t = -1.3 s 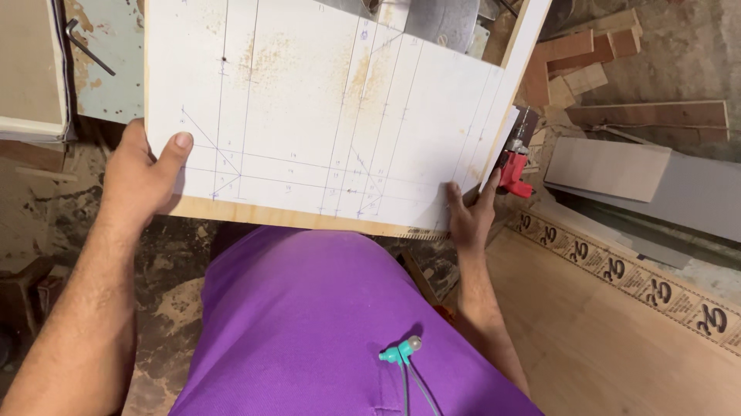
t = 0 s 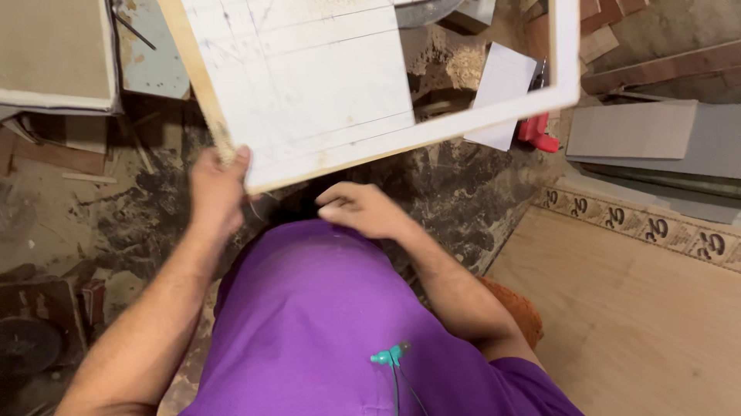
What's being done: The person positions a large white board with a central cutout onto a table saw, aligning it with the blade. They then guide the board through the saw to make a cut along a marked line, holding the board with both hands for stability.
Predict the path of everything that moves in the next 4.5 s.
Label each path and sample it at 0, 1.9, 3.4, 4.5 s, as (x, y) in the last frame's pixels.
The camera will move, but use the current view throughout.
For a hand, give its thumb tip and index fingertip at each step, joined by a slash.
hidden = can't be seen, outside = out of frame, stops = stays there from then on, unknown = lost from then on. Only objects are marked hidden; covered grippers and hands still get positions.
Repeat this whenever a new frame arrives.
large white board with cutouts: (370, 29) (334, 36) (384, 71) (375, 35)
left hand: (244, 153)/(237, 152) (175, 12)/(167, 11) (236, 94)/(218, 79) (181, 15)/(165, 1)
right hand: (324, 206)/(321, 199) (448, 173)/(488, 140) (433, 203)/(446, 188) (448, 171)/(473, 150)

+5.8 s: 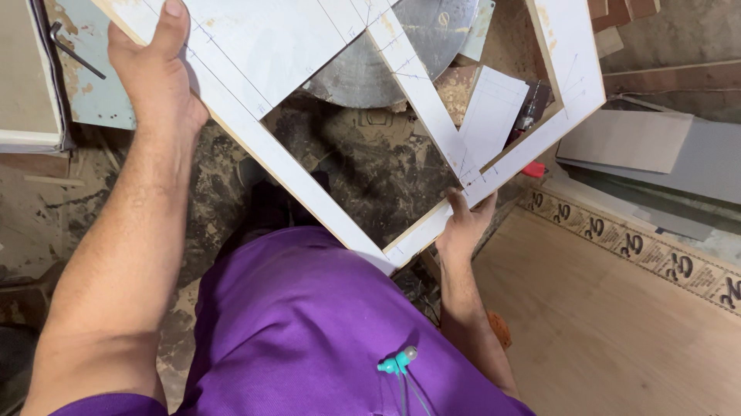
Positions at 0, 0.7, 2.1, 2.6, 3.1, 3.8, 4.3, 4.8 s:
large white board with cutouts: (373, 17) (376, 22) (384, 24) (410, 63) (387, 88) (301, 17) (374, 49) (367, 52)
left hand: (175, 10)/outside (180, 5)/outside (190, 10)/outside (247, 96)/(235, 88) (216, 72)/(222, 69) (314, 164)/(310, 163) (153, 100)/(115, 83) (155, 126)/(139, 125)
right hand: (452, 194)/(481, 175) (454, 195)/(482, 176) (457, 195)/(478, 176) (436, 228)/(435, 217) (359, 241)/(345, 229) (483, 162)/(474, 157) (540, 108)/(574, 104) (353, 88)/(398, 32)

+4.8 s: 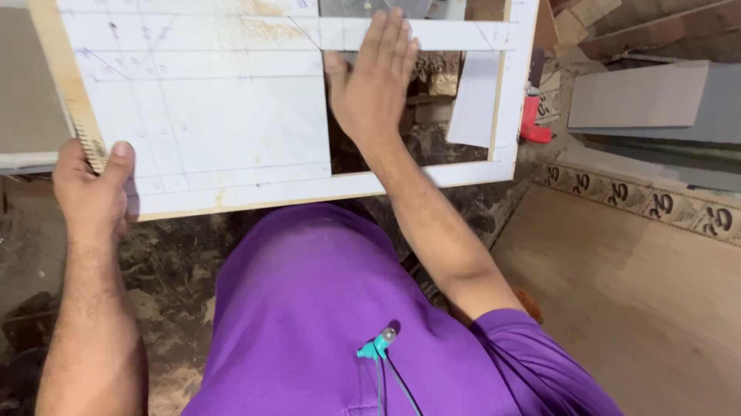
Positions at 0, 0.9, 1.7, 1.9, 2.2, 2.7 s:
large white board with cutouts: (307, 40) (287, 52) (291, 58) stops
left hand: (121, 149)/(108, 151) (107, 152)/(95, 153) (95, 127)/(88, 135) stops
right hand: (294, 79)/(327, 14) (453, 66)/(500, 29) (465, 54)/(504, 17) stops

